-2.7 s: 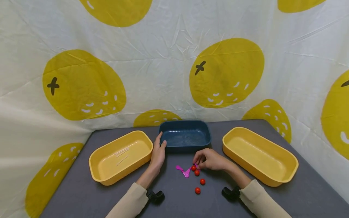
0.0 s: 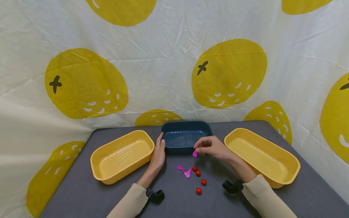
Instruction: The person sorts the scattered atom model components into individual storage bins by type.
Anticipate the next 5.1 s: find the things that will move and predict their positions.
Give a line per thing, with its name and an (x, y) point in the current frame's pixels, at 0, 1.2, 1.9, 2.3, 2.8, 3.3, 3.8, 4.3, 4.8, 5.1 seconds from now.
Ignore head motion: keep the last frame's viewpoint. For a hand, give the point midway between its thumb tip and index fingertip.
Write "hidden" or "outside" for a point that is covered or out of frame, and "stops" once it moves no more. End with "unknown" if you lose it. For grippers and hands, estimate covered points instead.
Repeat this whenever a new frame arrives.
pink teardrop-shaped model piece: (195, 154) (183, 130) (177, 130) (176, 134) (175, 138) stops
right hand: (198, 150) (187, 127) (182, 127) (180, 132) (180, 136) (181, 137) (181, 138) (181, 137) (183, 135) (184, 136)

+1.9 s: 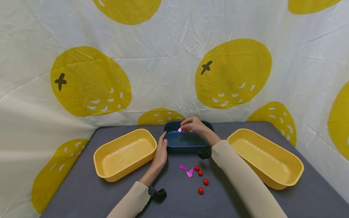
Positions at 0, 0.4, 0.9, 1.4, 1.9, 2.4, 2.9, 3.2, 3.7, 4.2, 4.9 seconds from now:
pink teardrop-shaped model piece: (180, 130) (178, 134) (178, 137) stops
right hand: (184, 127) (183, 132) (183, 135) (184, 137) (184, 137) (184, 137) (186, 135) (187, 135) (186, 147) (188, 161) (188, 167)

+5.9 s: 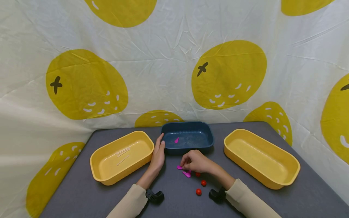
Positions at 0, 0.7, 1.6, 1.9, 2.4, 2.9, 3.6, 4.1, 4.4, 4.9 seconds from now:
pink teardrop-shaped model piece: (179, 168) (180, 168) (180, 164) (180, 162) (180, 158) (179, 150) (180, 135) (181, 136) (181, 136) (182, 140)
right hand: (186, 168) (187, 169) (186, 165) (186, 163) (186, 158) (184, 150) (185, 133) (186, 132) (186, 133) (186, 136)

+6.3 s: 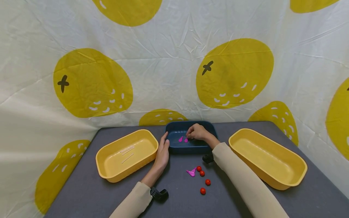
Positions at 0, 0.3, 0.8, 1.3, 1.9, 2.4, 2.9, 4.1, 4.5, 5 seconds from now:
right hand: (190, 137) (192, 136) (191, 135) (191, 141) (192, 161) (192, 169) (192, 172) (192, 173) (192, 172) (193, 170)

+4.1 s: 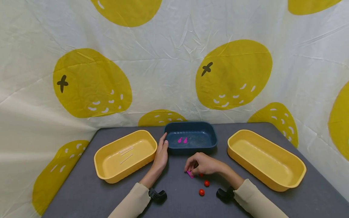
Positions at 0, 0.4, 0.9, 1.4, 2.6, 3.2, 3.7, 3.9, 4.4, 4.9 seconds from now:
pink teardrop-shaped model piece: (190, 174) (192, 175) (192, 174) (192, 173) (191, 162) (191, 146) (193, 138) stops
right hand: (191, 174) (191, 173) (192, 171) (192, 170) (192, 158) (192, 142) (195, 134) stops

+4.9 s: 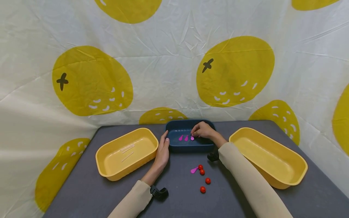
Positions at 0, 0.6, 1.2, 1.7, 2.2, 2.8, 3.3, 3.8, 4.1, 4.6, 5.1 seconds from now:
right hand: (195, 135) (195, 136) (196, 136) (196, 134) (196, 131) (195, 141) (198, 157) (199, 166) (199, 166) (199, 168) (199, 169)

